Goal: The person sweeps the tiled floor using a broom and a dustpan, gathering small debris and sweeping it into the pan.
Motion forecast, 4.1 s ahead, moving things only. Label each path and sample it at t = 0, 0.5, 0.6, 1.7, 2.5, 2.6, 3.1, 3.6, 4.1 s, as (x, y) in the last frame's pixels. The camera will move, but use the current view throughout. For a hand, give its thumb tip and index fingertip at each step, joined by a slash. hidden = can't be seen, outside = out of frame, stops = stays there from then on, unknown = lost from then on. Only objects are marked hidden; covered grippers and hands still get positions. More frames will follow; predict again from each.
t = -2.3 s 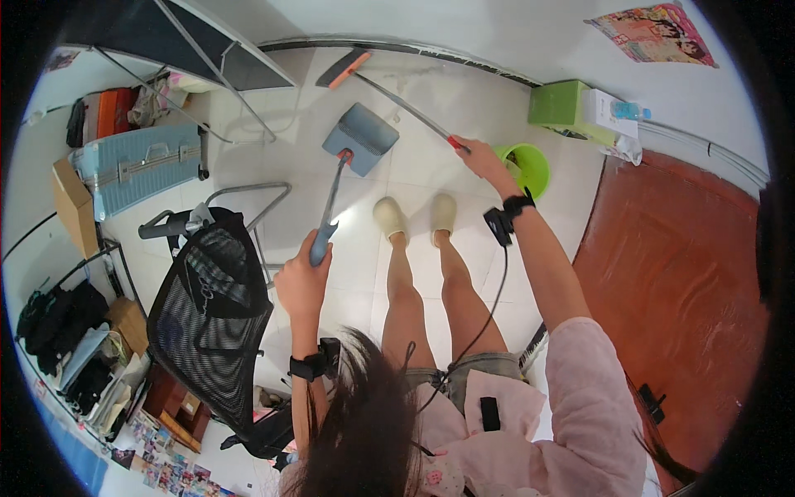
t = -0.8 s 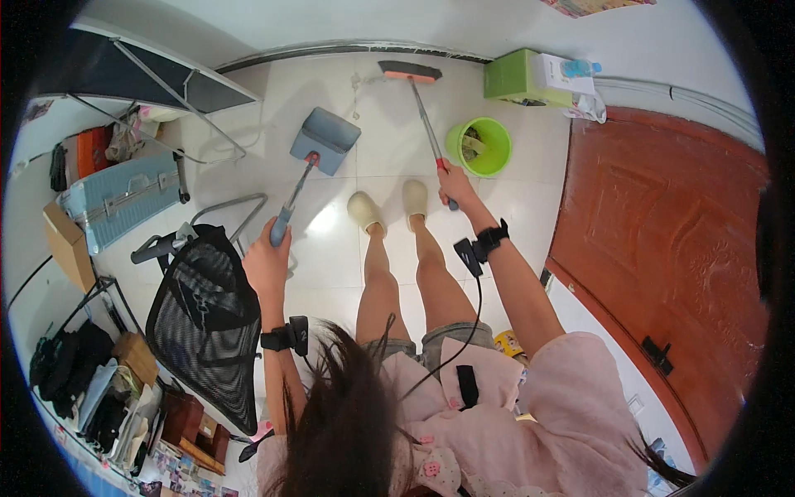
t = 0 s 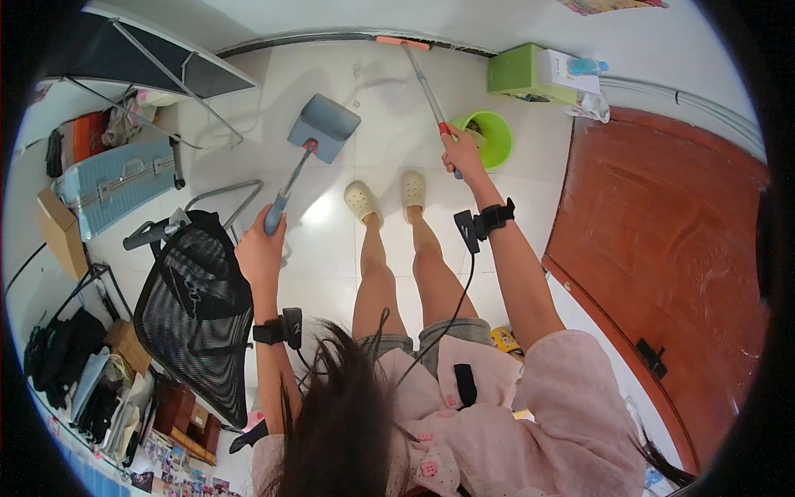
blue long-handled dustpan: (322, 130) (317, 135) (316, 135) (321, 140) (352, 154) (351, 153) (353, 135) (345, 133) (339, 145)
broom with orange head: (404, 43) (394, 76) (392, 79) (399, 85) (403, 84) (412, 70) (463, 70) (382, 97) (359, 100)
left hand: (282, 216)/(268, 206) (285, 217)/(270, 206) (285, 215)/(270, 204) (286, 211)/(269, 200) (309, 204)/(295, 195) (311, 199)/(297, 188) (308, 174)/(296, 166) (307, 163)/(292, 161) (329, 166)/(312, 161)
right hand: (444, 136)/(443, 127) (463, 162)/(459, 155) (473, 168)/(470, 157) (504, 171)/(498, 165) (493, 167)/(489, 158) (517, 172)/(512, 160) (504, 119)/(502, 123) (423, 166)/(428, 171) (486, 151)/(493, 158)

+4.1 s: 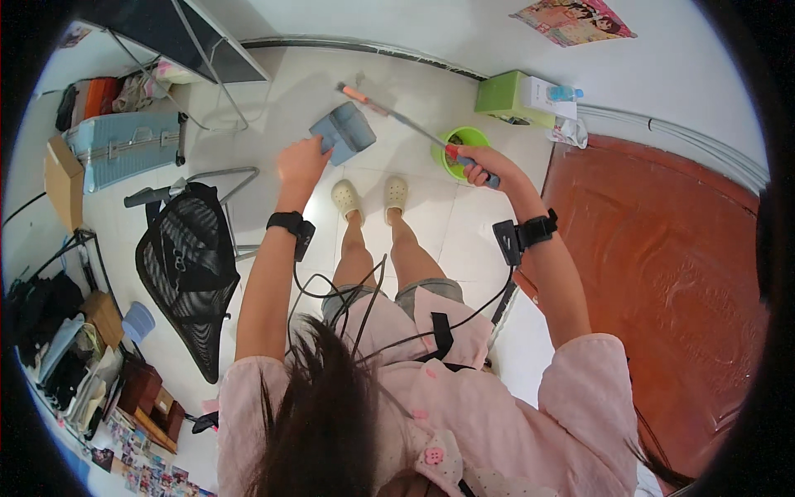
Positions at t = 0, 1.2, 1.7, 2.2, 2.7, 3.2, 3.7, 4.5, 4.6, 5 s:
blue long-handled dustpan: (342, 134) (339, 160) (334, 170) (322, 185) (310, 214) (308, 218) (303, 221) (297, 240) stops
broom with orange head: (364, 99) (394, 123) (390, 118) (353, 168) (375, 145) (329, 208) (326, 217) (329, 197) (320, 224) (321, 207)
left hand: (331, 150)/(317, 145) (312, 189)/(300, 187) (307, 184)/(293, 180) (289, 196)/(276, 192) (281, 223)/(268, 219) (283, 226)/(271, 222) (285, 233)/(273, 228) (279, 250)/(266, 244) stops
right hand: (460, 150)/(465, 157) (458, 168)/(461, 173) (419, 172)/(422, 177) (438, 207)/(440, 212) (403, 195)/(406, 199) (418, 220)/(421, 227) (386, 228)/(392, 231) (382, 226)/(388, 230) (378, 237)/(384, 240) (391, 226)/(392, 229)

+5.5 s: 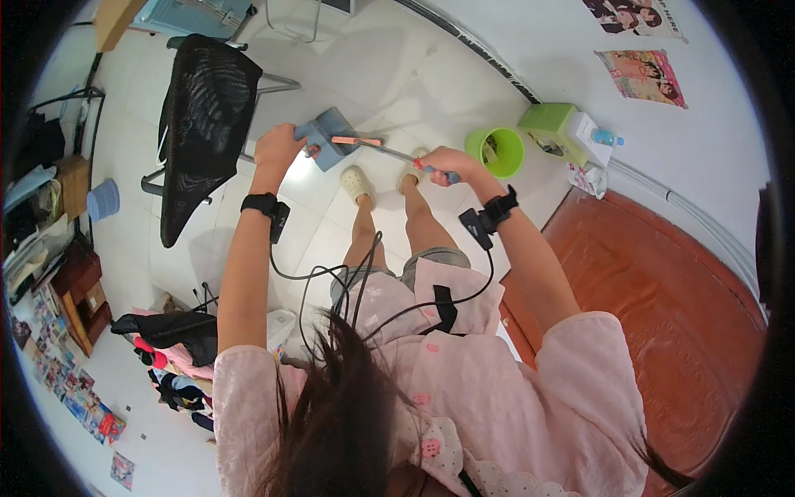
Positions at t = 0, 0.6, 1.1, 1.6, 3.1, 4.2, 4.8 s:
blue long-handled dustpan: (328, 138) (316, 169) (300, 187) (308, 190) (395, 213) (395, 223) (395, 222)
broom with orange head: (356, 140) (373, 98) (349, 135) (419, 176) (461, 204) (477, 201) (443, 215)
left hand: (306, 139)/(292, 133) (268, 203)/(257, 201) (257, 215)/(247, 212) (271, 213)/(261, 204) (374, 204)/(362, 193) (367, 209)/(357, 195) (379, 204)/(368, 193)
right hand: (426, 168)/(436, 173) (427, 154)/(425, 154) (424, 185)/(425, 188) (483, 239)/(479, 227) (470, 281)/(467, 273) (457, 263)/(453, 263) (447, 281)/(441, 273)

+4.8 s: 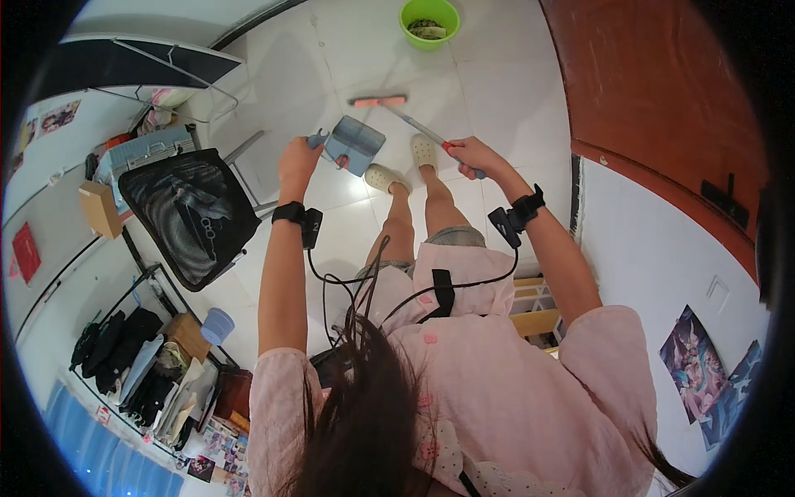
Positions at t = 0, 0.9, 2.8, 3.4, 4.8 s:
blue long-handled dustpan: (354, 147) (358, 145) (446, 3) (446, 4) (447, 27)
broom with orange head: (379, 102) (408, 100) (527, 120) (493, 137) (478, 134)
left hand: (321, 146)/(311, 147) (292, 184)/(287, 173) (325, 168)/(327, 167) (327, 179)/(332, 173) (281, 190)/(274, 186)
right hand: (448, 152)/(443, 151) (508, 164)/(501, 169) (584, 198)/(583, 206) (572, 205)/(569, 213) (557, 170)/(555, 178)

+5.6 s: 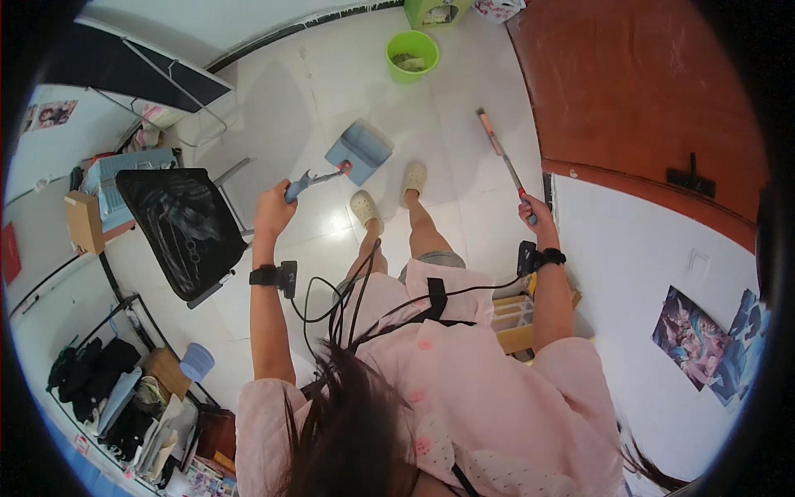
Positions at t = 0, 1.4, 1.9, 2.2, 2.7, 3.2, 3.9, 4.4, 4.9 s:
blue long-handled dustpan: (356, 154) (352, 174) (346, 179) (337, 185) (304, 187) (299, 186) (297, 195) (295, 200) (347, 163)
broom with orange head: (491, 133) (357, 157) (443, 141) (443, 136) (447, 126) (298, 175) (326, 148) (321, 135) (432, 143)
left hand: (293, 198)/(287, 190) (333, 183)/(313, 185) (306, 192)/(301, 186) (284, 184)/(282, 172) (264, 204)/(261, 194) (274, 202)/(272, 193) (270, 206)/(265, 199) (264, 203)/(262, 195) (261, 177)/(269, 159)
right hand: (522, 193)/(522, 197) (439, 202)/(440, 207) (475, 190)/(474, 192) (473, 180)/(472, 184) (467, 163)/(465, 167) (374, 193)/(377, 199) (363, 187)/(365, 189) (396, 168)/(400, 173) (469, 169)/(469, 172)

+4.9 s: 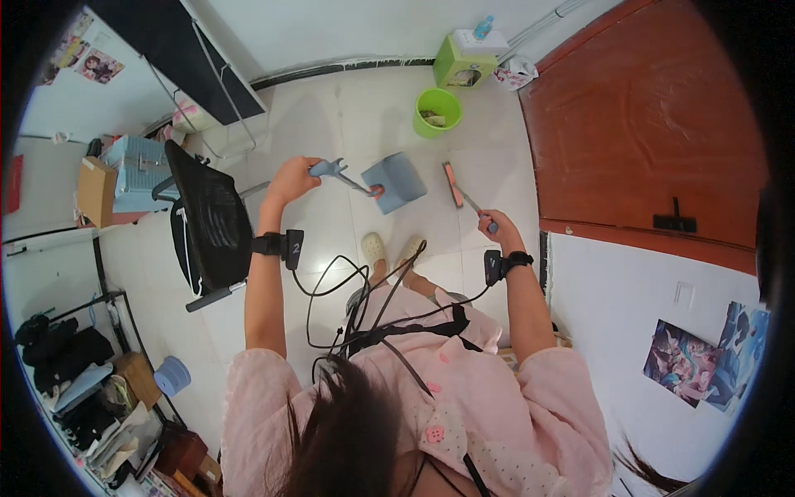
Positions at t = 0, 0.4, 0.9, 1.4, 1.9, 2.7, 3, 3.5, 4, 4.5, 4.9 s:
blue long-handled dustpan: (391, 184) (464, 128) (441, 98) (438, 98) (453, 122) (323, 180) (303, 207) (303, 219) (327, 266) (338, 329) (337, 358)
broom with orange head: (453, 185) (451, 225) (448, 193) (449, 192) (447, 215) (407, 183) (361, 176) (325, 186) (319, 223) (307, 322) (310, 346)
left hand: (314, 181)/(323, 168) (323, 166)/(323, 165) (347, 190)/(344, 195) (344, 188)/(343, 187) (299, 199)/(301, 192) (304, 225)/(302, 218) (310, 216)/(312, 229) (311, 234)/(314, 245) (328, 281)/(337, 286) (339, 325)/(346, 328) (341, 350)/(351, 350)
right hand: (482, 210)/(482, 212) (494, 233)/(490, 236) (494, 228)/(491, 231) (491, 221)/(490, 225) (497, 225)/(490, 227) (463, 191)/(462, 194) (417, 158)/(419, 165) (353, 145)/(356, 147) (330, 217)/(325, 219) (317, 273)/(314, 273) (314, 310)/(312, 309)

